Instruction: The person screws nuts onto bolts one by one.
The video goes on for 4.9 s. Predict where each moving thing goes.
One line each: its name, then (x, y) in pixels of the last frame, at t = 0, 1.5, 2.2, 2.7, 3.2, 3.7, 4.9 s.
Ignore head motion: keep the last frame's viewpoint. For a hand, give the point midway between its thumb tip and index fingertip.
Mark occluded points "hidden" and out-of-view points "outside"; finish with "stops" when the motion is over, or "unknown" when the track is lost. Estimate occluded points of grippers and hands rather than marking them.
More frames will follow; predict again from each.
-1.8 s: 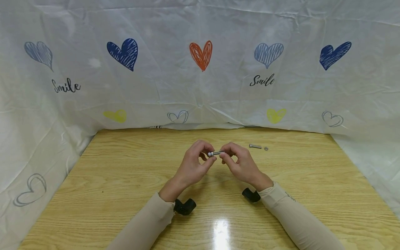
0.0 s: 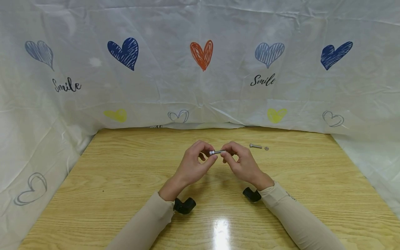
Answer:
silver bolt: (217, 152) (217, 154) (211, 151) (207, 147) (206, 145) (205, 145) (205, 149)
silver hex nut: (213, 152) (212, 154) (208, 151) (204, 147) (202, 146) (201, 145) (202, 149)
left hand: (203, 153) (202, 154) (197, 152) (193, 148) (191, 147) (189, 146) (189, 149)
right hand: (209, 152) (209, 154) (203, 151) (200, 148) (198, 145) (197, 145) (198, 149)

